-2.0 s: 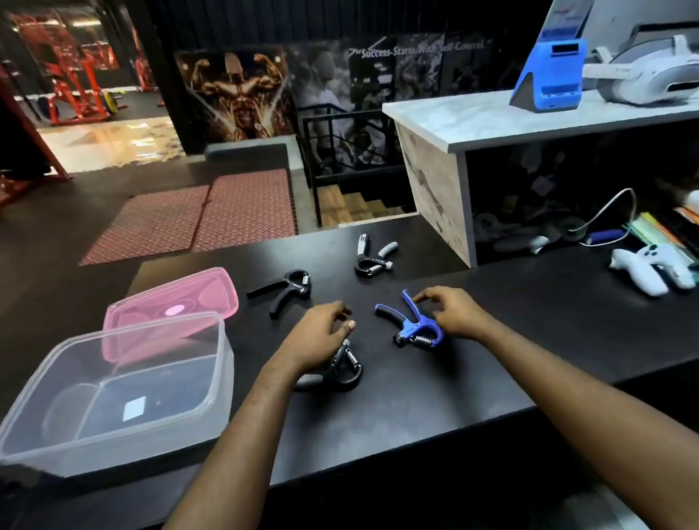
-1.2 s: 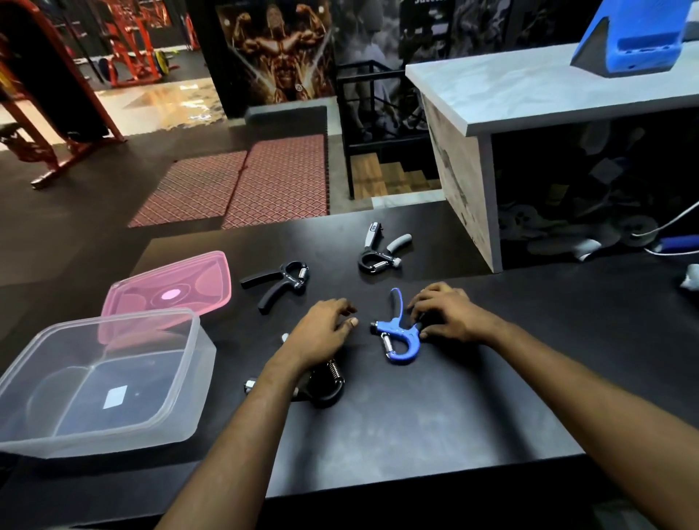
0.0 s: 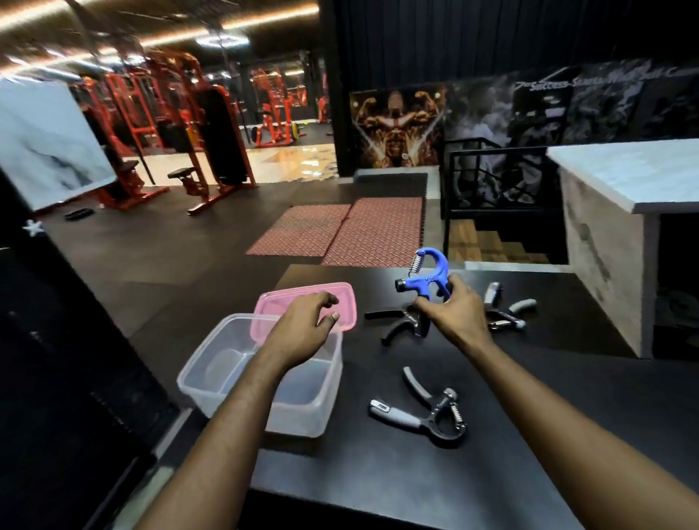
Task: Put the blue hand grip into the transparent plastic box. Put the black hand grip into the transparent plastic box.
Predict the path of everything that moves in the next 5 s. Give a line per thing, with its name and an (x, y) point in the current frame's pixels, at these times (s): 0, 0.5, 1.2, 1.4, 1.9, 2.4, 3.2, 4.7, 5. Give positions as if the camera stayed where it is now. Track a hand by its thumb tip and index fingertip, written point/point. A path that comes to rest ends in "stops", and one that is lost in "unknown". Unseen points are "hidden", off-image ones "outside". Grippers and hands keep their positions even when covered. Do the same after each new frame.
blue hand grip: (426, 281) (294, 306) (295, 365) (302, 373) (307, 378) stops
black hand grip: (401, 321) (401, 321) (401, 321) (401, 321) (401, 321) (401, 321) (383, 323) (415, 315) (416, 301)
left hand: (333, 312)/(337, 300) (208, 327)/(215, 319) (221, 338)/(231, 313) (222, 337)/(232, 311) (235, 326)/(244, 307) (376, 320)/(381, 307) (377, 346)/(359, 327) (377, 347)/(360, 328) (384, 329)/(378, 306)
right hand: (415, 298)/(436, 296) (281, 320)/(305, 317) (288, 374)/(304, 365) (290, 387)/(311, 381) (296, 329)/(314, 339) (415, 320)/(422, 325) (386, 340)/(367, 300) (413, 332)/(441, 306) (415, 309)/(446, 302)

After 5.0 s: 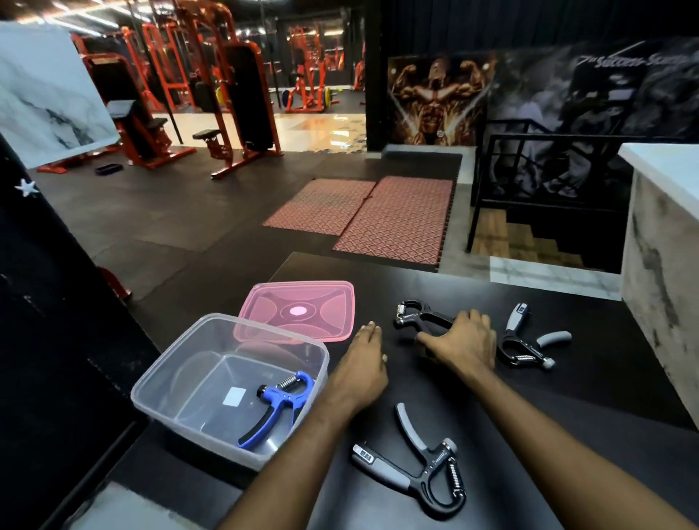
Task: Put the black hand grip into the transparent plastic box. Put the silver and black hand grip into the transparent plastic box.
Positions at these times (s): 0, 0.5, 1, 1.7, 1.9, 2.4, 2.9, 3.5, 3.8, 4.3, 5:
black hand grip: (422, 319) (352, 314) (205, 369) (223, 381) stops
silver and black hand grip: (530, 342) (530, 342) (530, 342) (530, 342) (530, 342) (530, 342) (530, 342) (515, 337) (517, 348) (530, 347) (375, 319)
left hand: (378, 353)/(375, 322) (245, 320)/(261, 306) (164, 339)/(194, 323) (180, 337)/(202, 315) (210, 332)/(227, 311) (372, 378)/(382, 354) (431, 366)/(430, 346) (449, 364)/(444, 332) (447, 366)/(445, 332) (442, 353)/(435, 335) (278, 323)/(281, 307)
right hand: (418, 332)/(457, 325) (320, 335)/(380, 330) (180, 383)/(214, 398) (221, 368)/(232, 375) (258, 350)/(267, 362) (458, 407)/(464, 417) (514, 376)/(517, 371) (518, 348)/(503, 325) (505, 339)/(521, 334) (530, 315)/(541, 334) (394, 289)/(395, 309)

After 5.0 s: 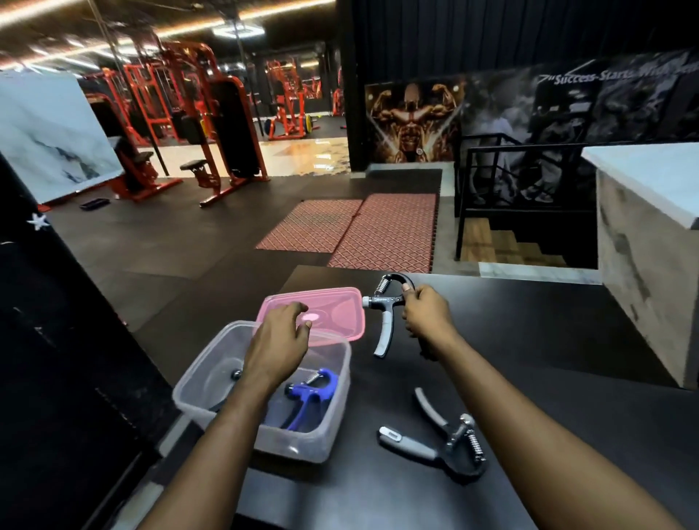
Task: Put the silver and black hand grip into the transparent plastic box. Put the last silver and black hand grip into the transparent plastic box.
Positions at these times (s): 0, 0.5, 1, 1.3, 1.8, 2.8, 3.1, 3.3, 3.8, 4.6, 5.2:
silver and black hand grip: (392, 309) (289, 364) (293, 385) stops
silver and black hand grip: (440, 439) (440, 439) (440, 439) (440, 439) (440, 439) (444, 426) (448, 429) (449, 426) (426, 393) (236, 370) (250, 375)
left hand: (305, 320)/(305, 307) (217, 364)/(223, 341) (217, 362)/(226, 330) (217, 362)/(225, 330) (216, 363)/(225, 330) (345, 407)/(357, 377) (345, 410)/(356, 379) (341, 405)/(353, 380) (275, 373)/(291, 354) (195, 373)/(209, 344) (194, 374)/(207, 342)
right hand: (405, 282)/(407, 301) (302, 345)/(311, 359) (319, 373)/(329, 357) (313, 381)/(318, 369) (310, 383)/(312, 373) (397, 442)/(417, 456) (424, 443)/(456, 449) (405, 443)/(478, 444) (392, 410)/(450, 406) (205, 382)/(246, 382) (232, 385)/(258, 381)

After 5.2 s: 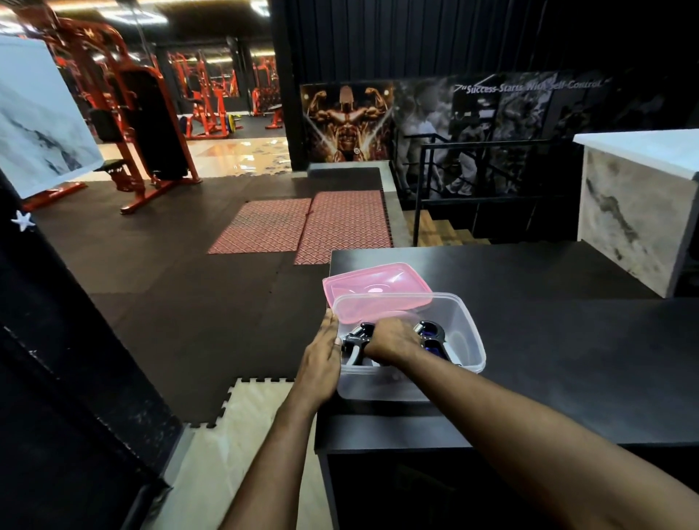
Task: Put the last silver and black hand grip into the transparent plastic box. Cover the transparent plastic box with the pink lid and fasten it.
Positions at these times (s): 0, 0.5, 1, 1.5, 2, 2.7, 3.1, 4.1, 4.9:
silver and black hand grip: (359, 342) (368, 342) (477, 310) (477, 310) (477, 310) (477, 310) (477, 310) (477, 310) hidden
transparent plastic box: (405, 346) (405, 346) (427, 344) (507, 323) (517, 312) stops
pink lid: (376, 291) (376, 291) (376, 291) (376, 291) (376, 291) (374, 290) (372, 264) (488, 286) (503, 309)
left hand: (336, 340)/(335, 311) (342, 344)/(340, 316) (358, 330)/(357, 303) (439, 310)/(438, 290) (441, 286)/(441, 279) (347, 322)/(347, 316) (334, 258)/(337, 256) (440, 242)/(435, 248) (453, 260)/(447, 264)
right hand: (362, 348)/(378, 344) (386, 353)/(392, 347) (493, 327)/(495, 323) (567, 313)/(565, 311) (553, 286)/(566, 280) (401, 282)/(398, 284) (412, 268)/(416, 253) (550, 256)/(553, 268) (576, 276)/(581, 286)

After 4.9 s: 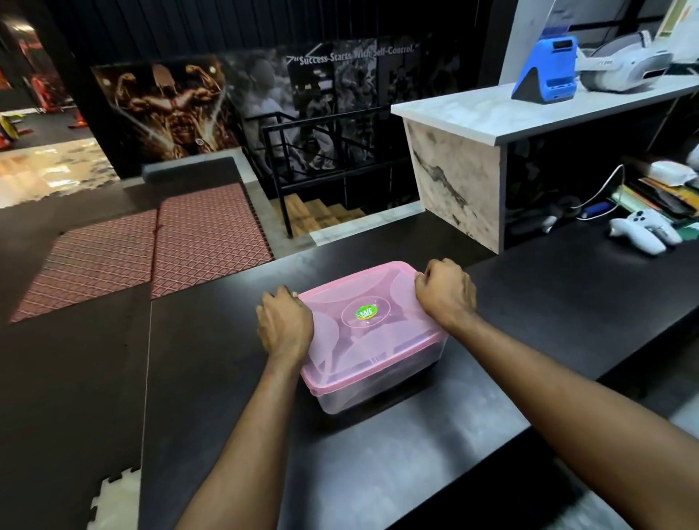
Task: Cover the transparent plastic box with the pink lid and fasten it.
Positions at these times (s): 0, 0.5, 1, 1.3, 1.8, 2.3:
right hand: (423, 271)/(430, 278) (421, 271)/(433, 281) (391, 265)/(387, 265) (380, 257)/(389, 265) stops

